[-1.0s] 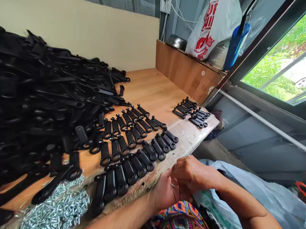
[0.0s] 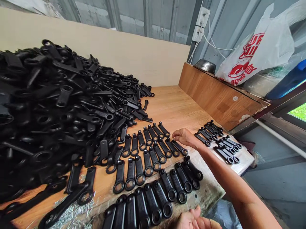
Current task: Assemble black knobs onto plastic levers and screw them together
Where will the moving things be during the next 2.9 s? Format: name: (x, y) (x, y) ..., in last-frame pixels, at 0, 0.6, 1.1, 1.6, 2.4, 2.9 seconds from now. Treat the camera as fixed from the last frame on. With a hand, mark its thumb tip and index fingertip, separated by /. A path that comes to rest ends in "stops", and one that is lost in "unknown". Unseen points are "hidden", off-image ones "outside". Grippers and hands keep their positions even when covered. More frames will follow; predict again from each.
right hand: (176, 139)/(173, 140) outside outside outside (192, 157)/(189, 159) (193, 158)/(189, 160)

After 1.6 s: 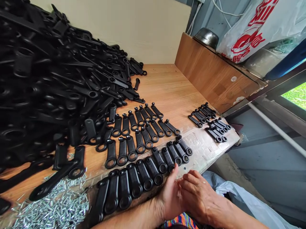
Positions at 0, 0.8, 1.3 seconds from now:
left hand: (178, 166)/(195, 182) (181, 167)/(201, 187) (180, 167)/(201, 188)
right hand: (184, 198)/(185, 201) (182, 136)/(180, 137) (183, 137)/(180, 138)

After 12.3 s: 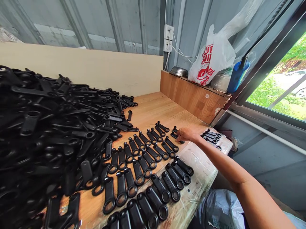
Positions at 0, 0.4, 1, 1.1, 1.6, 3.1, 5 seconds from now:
handful of small silver screws: hidden hidden hidden hidden outside (129, 177) (120, 173)
right hand: (177, 141)/(179, 138) (175, 143)/(176, 141) outside outside outside (138, 173)/(142, 177) (150, 122)/(148, 124)

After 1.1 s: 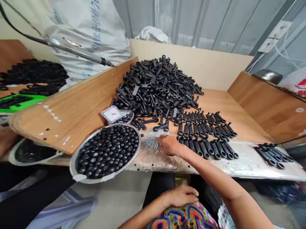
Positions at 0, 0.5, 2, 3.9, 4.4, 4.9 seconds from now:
handful of small silver screws: hidden (154, 138) (202, 120) (194, 119) (202, 120) (201, 121)
left hand: (197, 200)/(199, 202) (159, 191)/(167, 194) (198, 112)/(209, 113) (191, 108)/(199, 112) (196, 111)/(208, 111) (196, 112)/(208, 111)
right hand: (159, 148)/(158, 143) (155, 139)/(152, 140) (206, 122)/(208, 125) (217, 105)/(215, 106) (209, 118)/(205, 119) unknown

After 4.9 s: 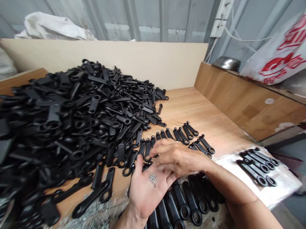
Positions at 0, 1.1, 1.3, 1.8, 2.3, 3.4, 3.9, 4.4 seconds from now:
left hand: (145, 156)/(162, 153) (145, 153)/(167, 149) (145, 154)/(167, 150) (144, 156)/(162, 153) (147, 156)/(159, 155) (143, 155)/(166, 150) (146, 157)/(161, 155) (147, 155)/(163, 151)

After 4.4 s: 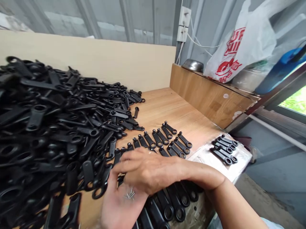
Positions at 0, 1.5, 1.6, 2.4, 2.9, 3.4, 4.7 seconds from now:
handful of small silver screws: (130, 193) (135, 196) (136, 195) (130, 211) (133, 211) (133, 204) (125, 204)
left hand: (118, 169)/(140, 159) (123, 167)/(148, 161) (122, 167)/(148, 161) (118, 176)/(144, 172) (123, 175)/(148, 174) (121, 172)/(151, 162) (108, 173)/(143, 158)
right hand: (135, 175)/(136, 174) (182, 132)/(182, 134) (182, 132)/(182, 134) (146, 198)/(138, 209) (152, 203)/(140, 218) (164, 139)/(164, 142) (178, 135)/(177, 136)

